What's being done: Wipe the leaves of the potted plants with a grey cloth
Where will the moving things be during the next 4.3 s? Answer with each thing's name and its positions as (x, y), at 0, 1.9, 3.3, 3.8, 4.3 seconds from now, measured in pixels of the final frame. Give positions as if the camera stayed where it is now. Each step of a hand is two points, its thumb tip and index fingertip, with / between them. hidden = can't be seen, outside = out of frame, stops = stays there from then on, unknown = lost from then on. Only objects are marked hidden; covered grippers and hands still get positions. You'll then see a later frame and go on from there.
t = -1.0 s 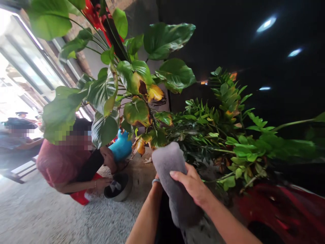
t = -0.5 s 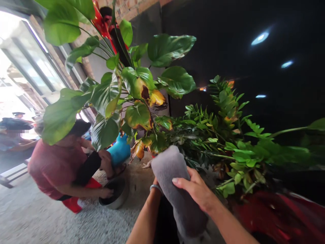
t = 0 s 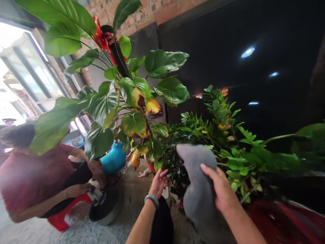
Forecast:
grey cloth: (200, 184) (185, 210) (174, 187) (173, 185) (193, 177)
left hand: (160, 167)/(168, 170) (170, 175)/(169, 179) unknown
right hand: (200, 167)/(200, 166) (180, 190)/(181, 190) (175, 179)/(175, 179) (172, 180)/(172, 178) (193, 170)/(194, 170)

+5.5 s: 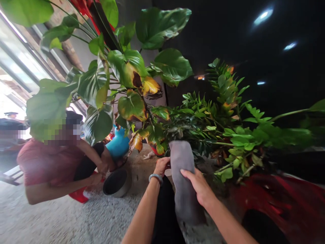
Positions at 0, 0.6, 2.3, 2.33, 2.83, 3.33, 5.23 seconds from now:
grey cloth: (185, 182) (196, 194) (186, 194) (186, 192) (182, 188) (190, 187) hidden
left hand: (173, 156)/(170, 162) (173, 156)/(170, 161) (184, 196)/(184, 194) (184, 195)/(184, 193) (177, 186)/(174, 182) (194, 179)/(193, 174) unknown
right hand: (180, 170)/(180, 170) (193, 172)/(193, 174) (196, 204)/(190, 187) (199, 194)/(193, 180) (205, 162)/(201, 157) (218, 163)/(206, 162) (217, 162)/(205, 163)

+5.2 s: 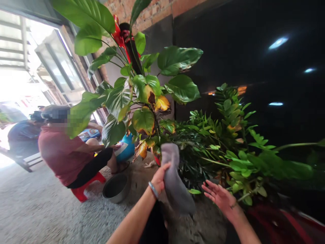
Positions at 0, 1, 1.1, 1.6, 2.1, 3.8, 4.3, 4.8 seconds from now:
grey cloth: hidden (188, 164) (187, 181) (188, 177) (184, 181) (185, 205) hidden hidden

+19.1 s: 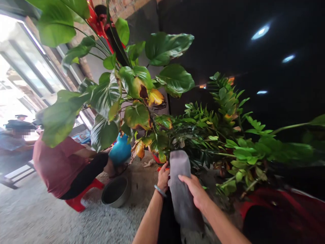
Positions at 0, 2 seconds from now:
grey cloth: (183, 190) (190, 216)
right hand: (178, 176)/(180, 177) (256, 151)/(264, 158)

